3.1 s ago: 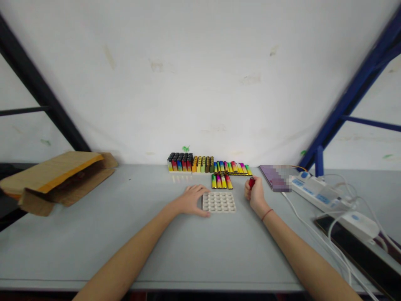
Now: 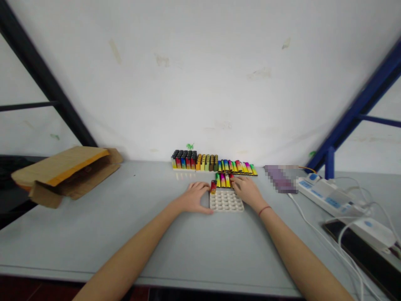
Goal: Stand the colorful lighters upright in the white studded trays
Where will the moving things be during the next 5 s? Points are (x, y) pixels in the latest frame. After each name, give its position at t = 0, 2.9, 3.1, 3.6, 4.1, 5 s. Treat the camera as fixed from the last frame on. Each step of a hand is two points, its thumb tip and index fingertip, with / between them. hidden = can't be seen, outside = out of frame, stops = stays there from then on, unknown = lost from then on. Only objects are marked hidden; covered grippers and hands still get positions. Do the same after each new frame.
red and gold lighter: (232, 180) (242, 176) (236, 179) (217, 189) (213, 187) (213, 187)
silver and gold lighter: (227, 181) (227, 181) (227, 181) (227, 181) (227, 181) (242, 183)
right hand: (234, 182)/(231, 180) (242, 171)/(240, 177) (229, 179)/(228, 176) (219, 189)/(214, 183) (233, 183)/(222, 174) (246, 185)/(239, 183)

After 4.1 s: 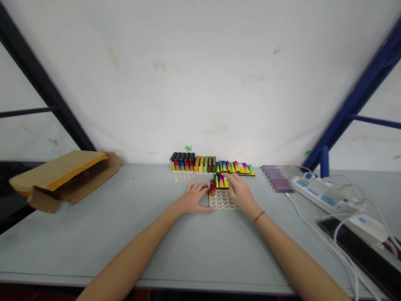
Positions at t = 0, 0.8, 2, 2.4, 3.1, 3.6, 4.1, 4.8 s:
silver and gold lighter: (226, 181) (240, 183) (247, 179) (247, 178) (249, 180) (224, 181) (213, 193) (211, 193)
right hand: (231, 184)/(220, 175) (244, 186)/(238, 184) (248, 169)/(249, 181) (250, 170)/(249, 182) (254, 170)/(251, 182) (223, 182)/(223, 182) (214, 193)/(211, 187) (230, 183)/(231, 188)

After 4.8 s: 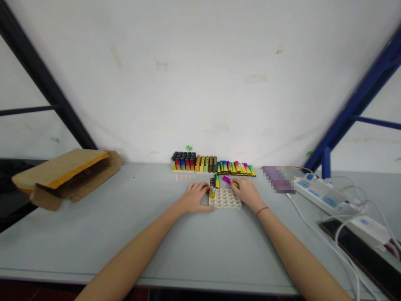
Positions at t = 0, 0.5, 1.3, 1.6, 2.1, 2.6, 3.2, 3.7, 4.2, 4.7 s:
magenta and gold lighter: (229, 181) (237, 182) (241, 177) (243, 178) (246, 180) (248, 182) (232, 179) (213, 195) stops
green and gold lighter: (217, 181) (217, 181) (217, 181) (217, 181) (217, 181) (217, 181) (217, 181) (217, 181) (217, 181) (234, 182)
right hand: (231, 183)/(232, 187) (238, 184)/(236, 183) (239, 173)/(239, 179) unknown

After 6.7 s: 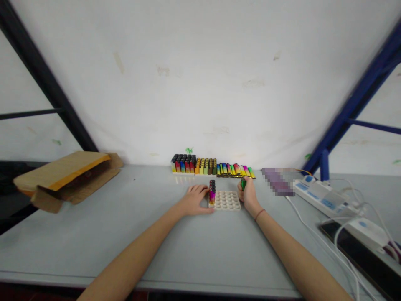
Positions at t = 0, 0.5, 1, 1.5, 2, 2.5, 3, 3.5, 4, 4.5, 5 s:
green and gold lighter: (243, 185) (241, 185) (239, 184) (222, 188) (215, 200) stops
magenta and gold lighter: hidden hidden hidden hidden hidden (247, 171) (247, 171) (247, 171) (251, 176) (254, 193) (257, 217)

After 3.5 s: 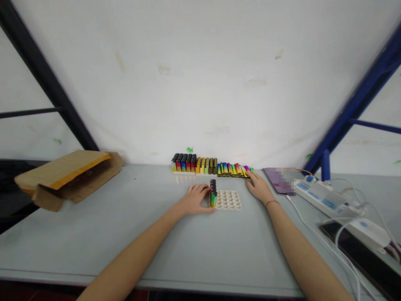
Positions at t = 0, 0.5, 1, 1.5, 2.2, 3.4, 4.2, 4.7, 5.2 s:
white studded tray: (226, 200) (225, 200) (226, 200) (226, 200) (224, 200) (215, 201) stops
green and gold lighter: (253, 172) hidden hidden hidden (275, 196) (275, 196) (275, 196) (275, 196) (266, 194)
magenta and gold lighter: (247, 171) (252, 176) (254, 193) (258, 216) stops
red and gold lighter: hidden hidden hidden hidden (247, 175) (247, 175) (247, 175) (250, 186) (242, 184)
silver and gold lighter: hidden hidden hidden hidden hidden (245, 195) (237, 186) (234, 190) (234, 190)
bunch of colorful lighters: (240, 170) (240, 170) (240, 170) (242, 172) (239, 186) (224, 182) stops
left hand: (215, 211)/(213, 191) (214, 212)/(212, 191) (215, 212)/(213, 191) (215, 212)/(213, 191) (213, 212)/(211, 191) (200, 213)/(204, 187) stops
right hand: (248, 181)/(246, 172) (253, 181)/(251, 175) (243, 179)/(244, 170) (239, 177)/(241, 168) (241, 195)/(237, 186) (244, 181)/(246, 183) (236, 184)/(239, 187) (250, 190)/(246, 189) (268, 196)/(268, 196)

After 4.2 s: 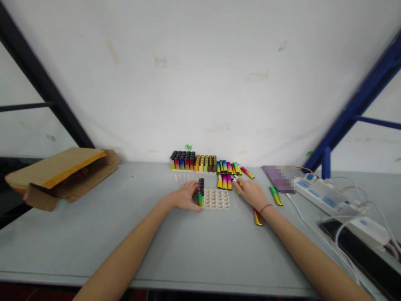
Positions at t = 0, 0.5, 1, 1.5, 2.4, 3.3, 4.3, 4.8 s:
green and gold lighter: (276, 196) (276, 196) (266, 192) (260, 195) (247, 180) (253, 187) (227, 184) (212, 183)
magenta and gold lighter: (258, 217) (258, 217) (258, 217) (258, 214) (234, 182) (234, 182) (234, 182) hidden
red and gold lighter: (247, 173) (249, 184) (242, 182) (242, 182) hidden hidden hidden hidden
right hand: (236, 182)/(239, 185) (250, 188)/(246, 187) (268, 194)/(268, 194) (253, 197)/(260, 201) (240, 177)/(243, 186) (254, 180)/(252, 190) unknown

